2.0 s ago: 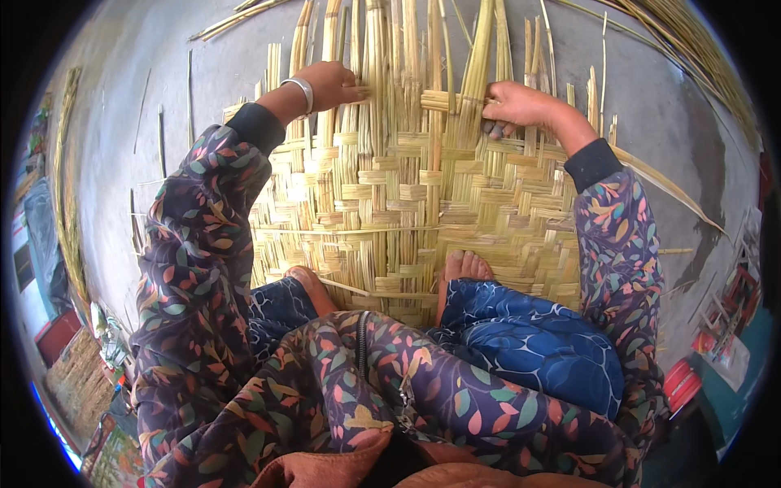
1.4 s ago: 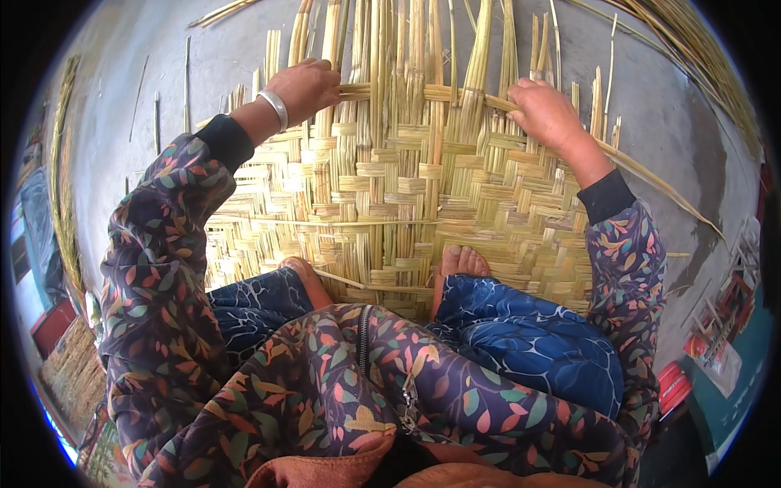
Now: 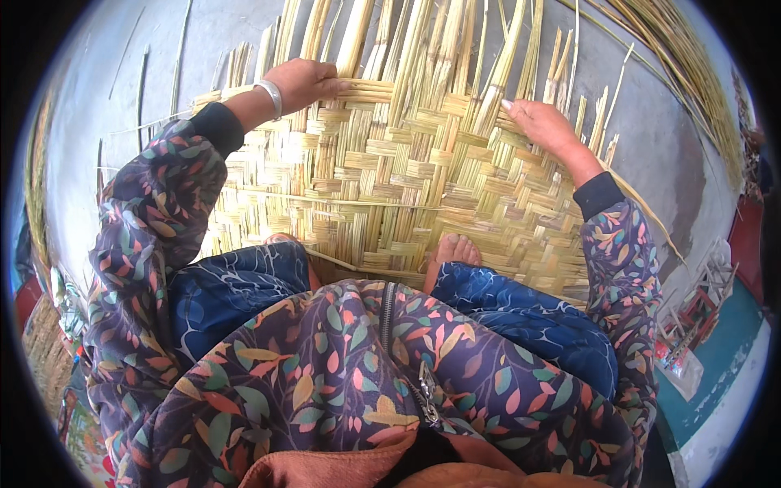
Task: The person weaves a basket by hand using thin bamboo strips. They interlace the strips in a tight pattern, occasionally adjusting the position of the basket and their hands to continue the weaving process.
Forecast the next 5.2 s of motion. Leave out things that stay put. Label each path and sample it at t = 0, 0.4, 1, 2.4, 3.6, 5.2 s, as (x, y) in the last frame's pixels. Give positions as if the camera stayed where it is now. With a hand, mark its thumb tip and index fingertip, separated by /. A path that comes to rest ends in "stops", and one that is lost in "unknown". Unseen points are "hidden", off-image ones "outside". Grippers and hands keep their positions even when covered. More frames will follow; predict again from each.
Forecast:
bunch of flat bamboo strips: (381, 91) (374, 94) (335, 89) (385, 27) (329, 25) (379, 100)
left hand: (347, 87)/(328, 87) (356, 96)/(340, 86) (298, 89)/(283, 87) (356, 58)/(345, 40) (307, 29)/(319, 13) (326, 117)/(345, 80)
right hand: (505, 107)/(517, 117) (502, 115)/(517, 118) (391, 102)/(386, 81) (384, 78)/(396, 70) (375, 84)/(376, 77) (468, 182)/(457, 163)

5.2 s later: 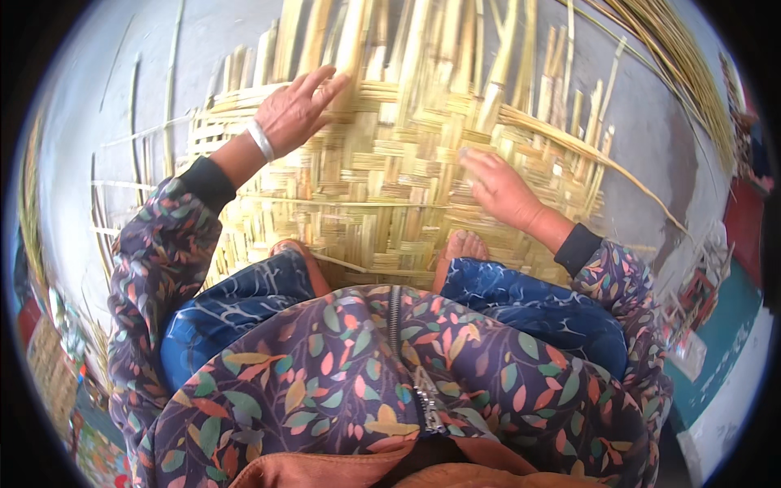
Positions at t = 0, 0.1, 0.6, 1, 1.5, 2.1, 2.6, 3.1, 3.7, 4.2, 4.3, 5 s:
bunch of flat bamboo strips: (381, 93) (460, 106) (523, 124) (635, 145) (644, 152) (626, 144) (544, 106) (521, 110) (512, 67) (511, 67) (506, 66) (515, 87)
long tapered bamboo offcut: hidden hidden hidden hidden hidden hidden (720, 210) (585, 222) stops
left hand: (326, 112)/(345, 73) (347, 124)/(369, 88) (436, 107)/(444, 95) (630, 139)/(616, 133) (629, 144)/(617, 141) (624, 159)/(611, 156) (611, 135)/(603, 122) (502, 118)/(503, 95) (510, 91)/(496, 85) (517, 93)/(494, 88) (511, 91)/(494, 87) (516, 106)/(504, 101)
right hand: (476, 176)/(464, 156) (526, 167)/(523, 153) (608, 157)/(601, 154) (651, 150)/(637, 142) (671, 158)/(656, 149) (665, 160)/(651, 149) (688, 174)/(669, 146) (495, 210)/(472, 223) (525, 85)/(534, 75) (521, 76)/(520, 73) (527, 76)/(525, 70) (569, 68)/(560, 57)

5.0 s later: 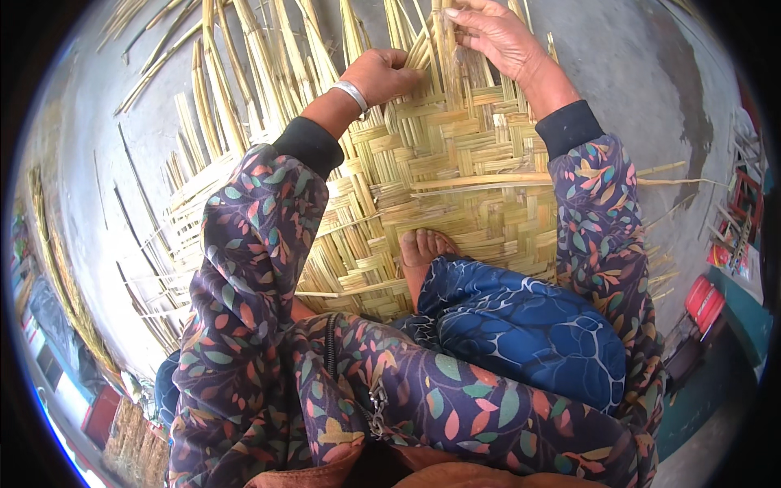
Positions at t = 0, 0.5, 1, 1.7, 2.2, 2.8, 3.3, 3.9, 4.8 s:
bunch of flat bamboo strips: (419, 55) (467, 78) (418, 91) (407, 94) stops
left hand: (424, 76)/(415, 74) (421, 79)/(412, 70) (400, 125)/(394, 92) (398, 129)/(392, 98) (380, 134)/(371, 98) (383, 130)/(373, 96) (406, 47)/(383, 32) (396, 45)/(383, 31) outside
right hand: (453, 11)/(442, 3) (498, 73)/(494, 64) (481, 69)/(479, 56) (483, 81)/(481, 73) (470, 75)/(485, 68) (468, 73)/(478, 64) (417, 35)/(432, 24) (422, 40)/(419, 38) (437, 28)/(437, 26)

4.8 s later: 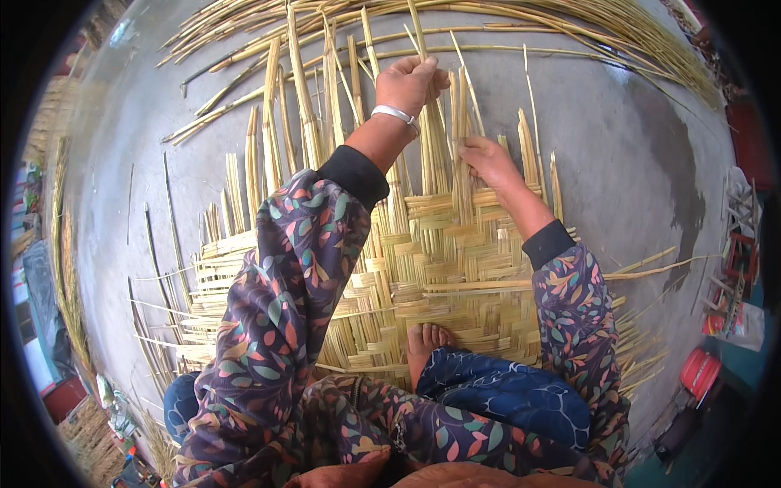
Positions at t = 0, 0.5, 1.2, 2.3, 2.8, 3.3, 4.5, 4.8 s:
thin greenish bamboo strip: (419, 37) (493, 18) (502, 107) (499, 180) (498, 182) (481, 182) stops
left hand: (433, 59)/(440, 65) (483, 44)/(494, 50) (448, 60)/(455, 68) (460, 249)/(462, 233) (463, 241)/(462, 229) stops
right hand: (461, 148)/(461, 143) (505, 48)/(496, 40) (545, 81)/(532, 70) (478, 211)/(479, 211) (479, 209)/(482, 214) (471, 217)/(481, 221) (468, 219)/(476, 222) (469, 225)/(478, 226)

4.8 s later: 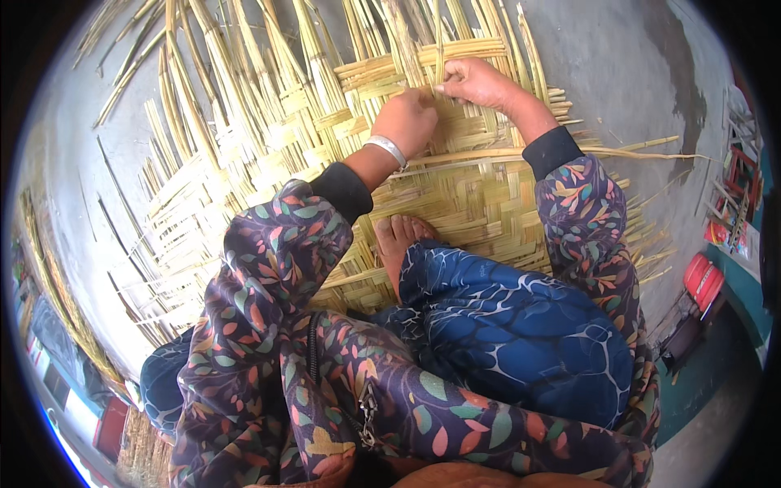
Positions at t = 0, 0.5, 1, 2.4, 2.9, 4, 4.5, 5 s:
thin greenish bamboo strip: (439, 37) (437, 58) (437, 70) (366, 163) (295, 90) (393, 108) (396, 114) (402, 100)
short thin pale bamboo strip: (344, 279) (344, 279) (344, 279) (292, 154) (322, 118) (368, 185) (379, 160) (373, 146)
left hand: (427, 109)/(425, 102) (366, 107)/(367, 90) (332, 264)/(325, 257) (278, 154)/(281, 145) (339, 117)/(344, 128) (378, 147)/(387, 155) (376, 144)/(382, 155) (375, 147)/(379, 154)
right hand: (435, 90)/(448, 90) (438, 86)/(446, 84) (441, 100)/(452, 96) (393, 181)/(393, 168) (376, 168)/(380, 166) (391, 117)/(384, 117) (382, 127)/(386, 120) (394, 103)/(400, 106)

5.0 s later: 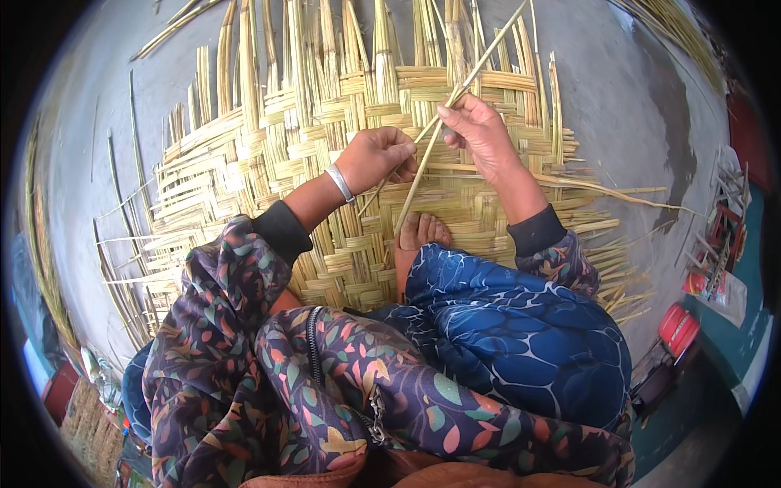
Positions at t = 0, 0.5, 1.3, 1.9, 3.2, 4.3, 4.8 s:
thin greenish bamboo strip: (448, 107) (455, 91) (448, 110) (443, 113) (469, 106) (489, 86) (568, 74)
short thin pale bamboo strip: (412, 144) (416, 137) (429, 131) (418, 149) (448, 131) (478, 93) (558, 75)
left hand: (412, 146)/(413, 154) (406, 134)/(412, 146) (420, 130)/(428, 147) (423, 154)/(417, 161) (430, 156)/(436, 162) (441, 156)/(438, 162) (479, 84)/(472, 69)
right hand: (441, 108)/(444, 113) (441, 110)/(434, 107) (443, 106)/(443, 110) (424, 132)/(424, 133) (464, 116)/(456, 116) (445, 136)/(445, 136) (520, 90)/(518, 91)

